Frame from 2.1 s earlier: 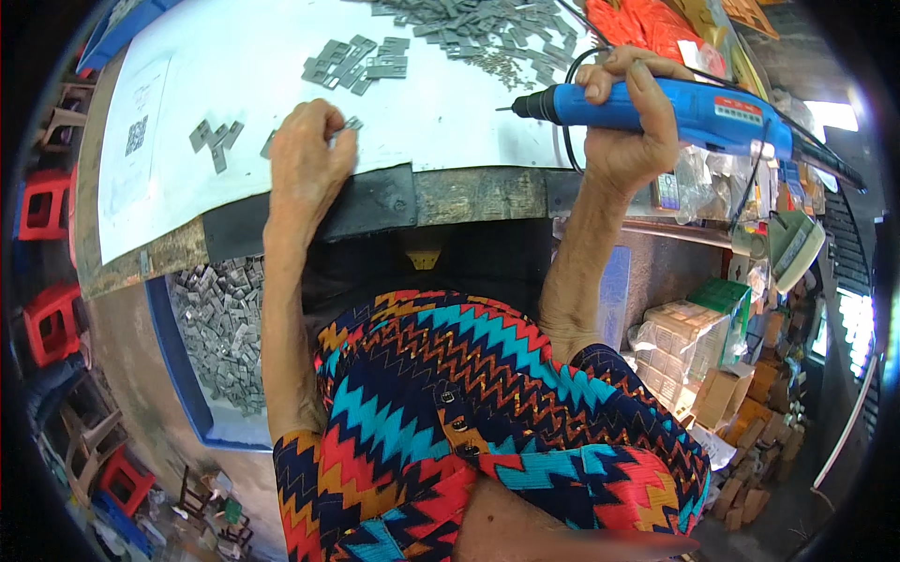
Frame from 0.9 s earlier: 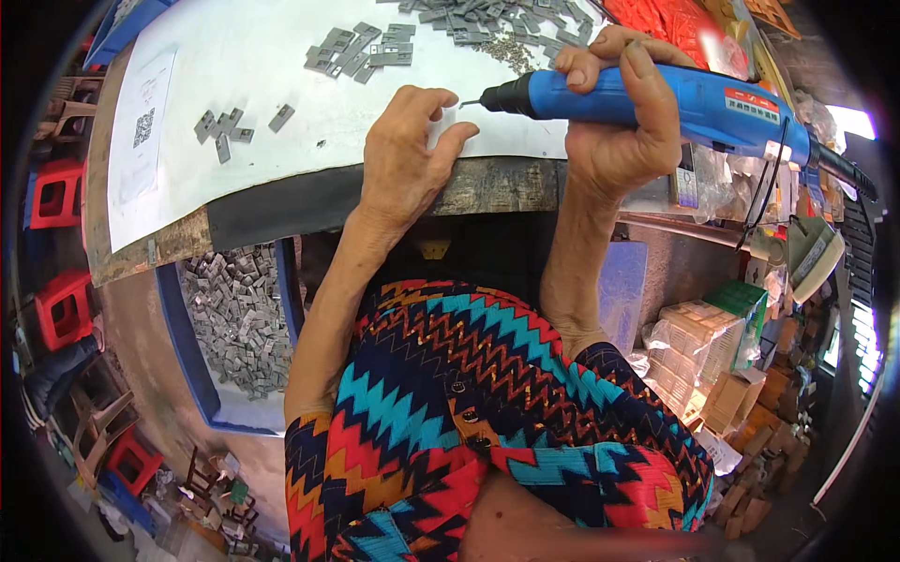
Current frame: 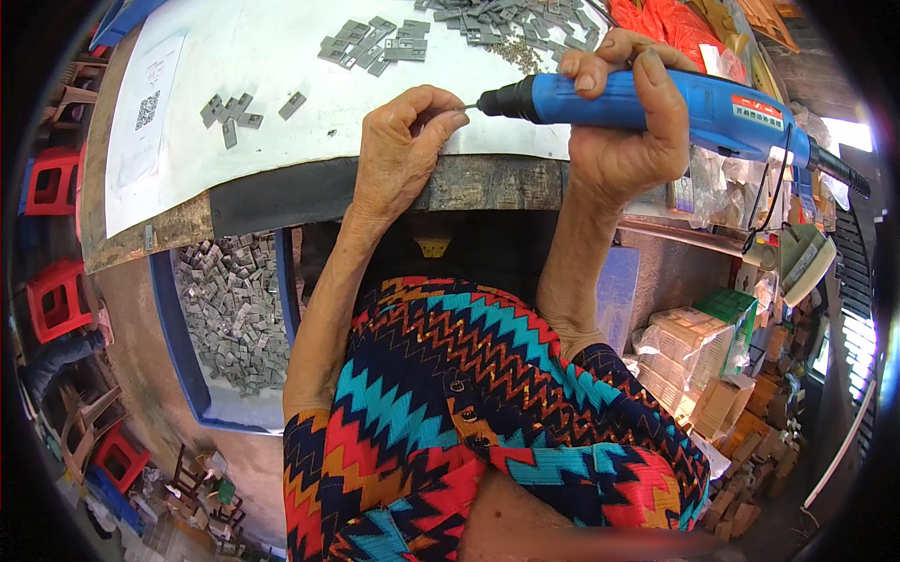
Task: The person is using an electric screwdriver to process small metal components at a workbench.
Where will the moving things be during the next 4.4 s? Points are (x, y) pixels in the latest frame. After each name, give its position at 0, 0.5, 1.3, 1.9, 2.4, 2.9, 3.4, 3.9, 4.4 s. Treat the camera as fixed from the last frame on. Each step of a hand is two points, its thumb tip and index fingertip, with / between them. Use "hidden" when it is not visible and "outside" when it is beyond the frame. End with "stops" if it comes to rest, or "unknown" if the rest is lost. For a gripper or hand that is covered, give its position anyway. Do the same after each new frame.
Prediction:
left hand: (460, 118)/(459, 116) (465, 123)/(468, 117) (463, 126)/(463, 107) (385, 68)/(381, 47) (407, 56)/(376, 47) (395, 55)/(375, 54) (377, 70)/(368, 64) (369, 79)/(359, 71) (371, 84)/(363, 72)
right hand: (659, 73)/(658, 47) (655, 76)/(647, 40) (647, 72)/(649, 42) (657, 85)/(660, 56) (652, 91)/(654, 68) (650, 95)/(656, 70) (647, 92)/(650, 69) (646, 89)/(646, 66) (639, 84)/(642, 59)

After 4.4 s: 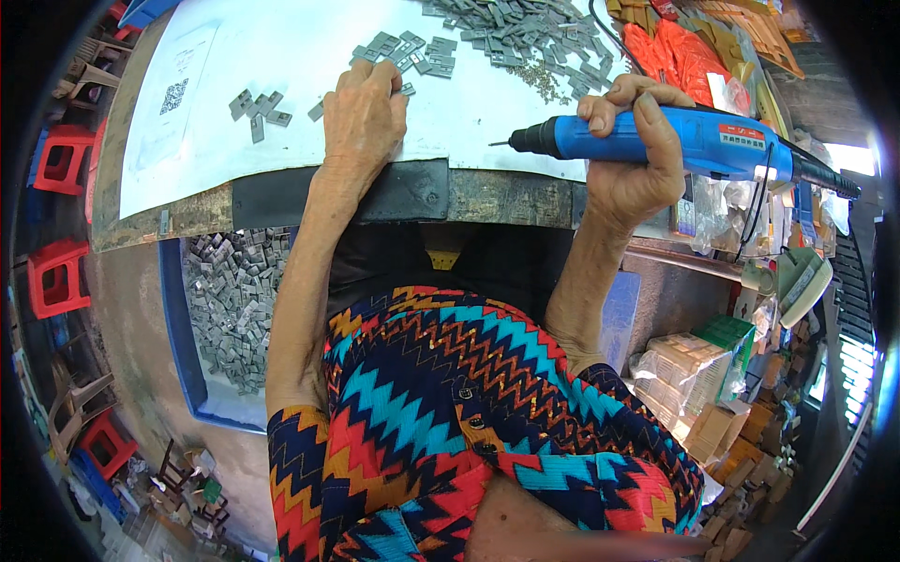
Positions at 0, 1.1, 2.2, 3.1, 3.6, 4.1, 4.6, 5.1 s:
blue electric screwdriver: (672, 140) (498, 3) outside (484, 0) (511, 11) (653, 112) (709, 149) (695, 128)
small gray metal plate: (404, 91) (409, 109) (410, 110) (412, 111) (403, 108) (395, 105) (306, 100) (292, 103)
left hand: (397, 95)/(390, 83) (411, 112)/(405, 103) (411, 112)/(407, 101) (411, 116)/(408, 93) (416, 116)/(405, 106) (400, 113)/(398, 99) (305, 104)/(300, 92) (384, 116)/(382, 104)
right hand: (650, 110)/(653, 88) outside outside (382, 27)/outside (412, 48)/(444, 4) (622, 96)/(636, 51) (679, 110)/(684, 97) (658, 92)/(663, 82)

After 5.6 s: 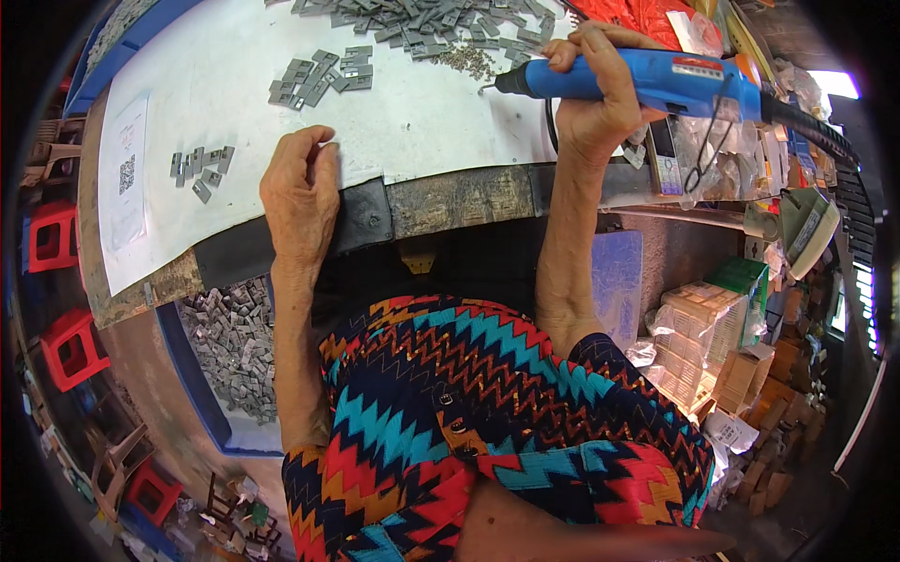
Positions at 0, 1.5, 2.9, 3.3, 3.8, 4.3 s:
blue electric screwdriver: (651, 81) (653, 94) (665, 111) (668, 112) (673, 114) (647, 99)
left hand: (333, 146)/(332, 132) (464, 99)/(456, 88) (471, 104)/(468, 91) (472, 103)/(468, 96) (464, 107)/(461, 96) (320, 106)/(318, 87)
right hand: (597, 43)/(603, 28) (615, 55)/(612, 38) (632, 66)/(641, 56) (633, 65)/(647, 48) (631, 64)/(653, 45) (609, 62)/(617, 40)

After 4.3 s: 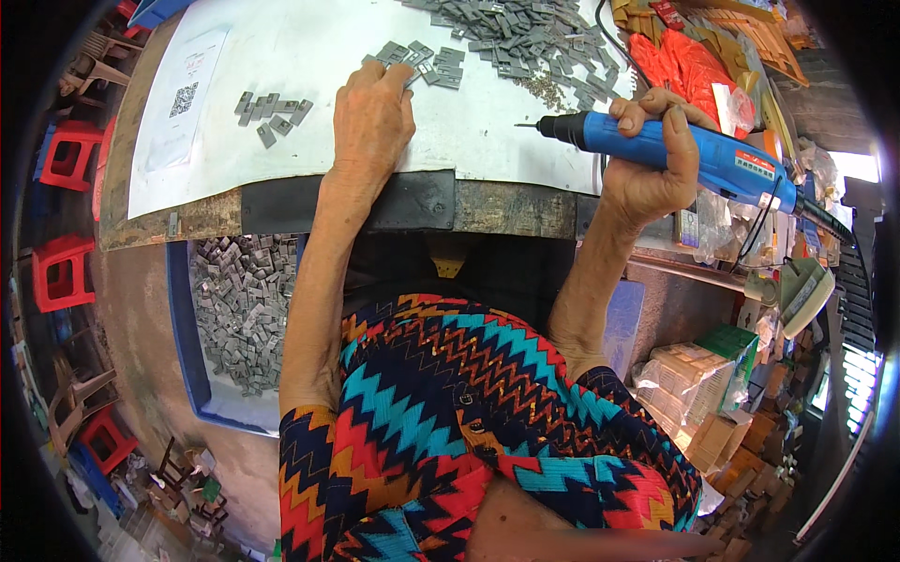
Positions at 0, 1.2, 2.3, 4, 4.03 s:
blue electric screwdriver: (696, 155) (601, 56) (515, 15) (510, 29) (520, 32)
small gray metal plate: (411, 77) (418, 116) stops
left hand: (405, 92)/(407, 74) (405, 116)/(406, 106) (410, 121)/(411, 111) (418, 123)/(414, 113) (418, 124)/(413, 114)
right hand: (674, 120)/(683, 104) (532, 25)/(551, 4) (440, 8)/outside (404, 55)/(439, 13) (407, 58)/(445, 17)

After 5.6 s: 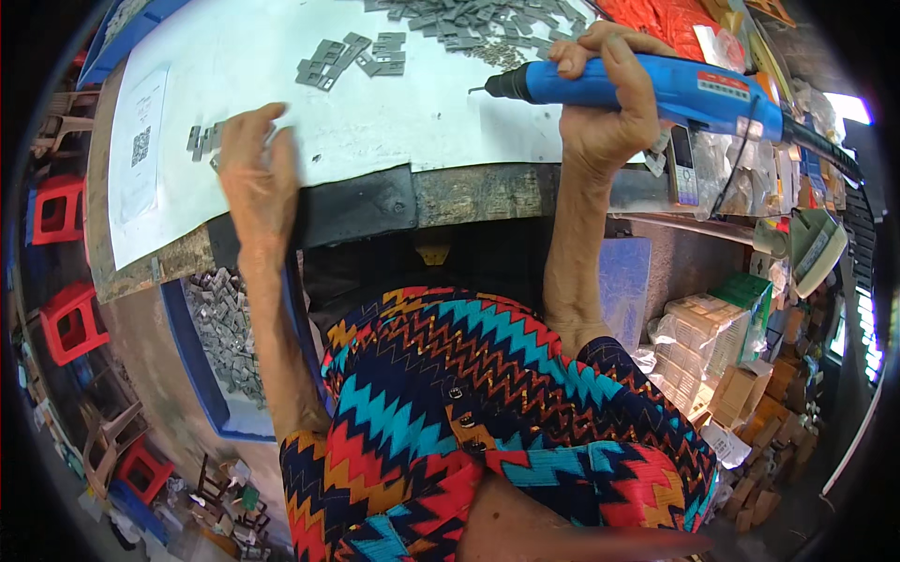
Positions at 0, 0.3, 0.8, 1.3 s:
blue electric screwdriver: (661, 90) (642, 92) (627, 87) (622, 86)
left hand: (282, 130)/(282, 108) (426, 125)/(410, 98) (419, 116)/(410, 110) (416, 119)/(411, 112)
right hand: (619, 54)/(618, 34) (606, 58)/(601, 25) (585, 57)/(580, 23) (580, 55)/(574, 22)

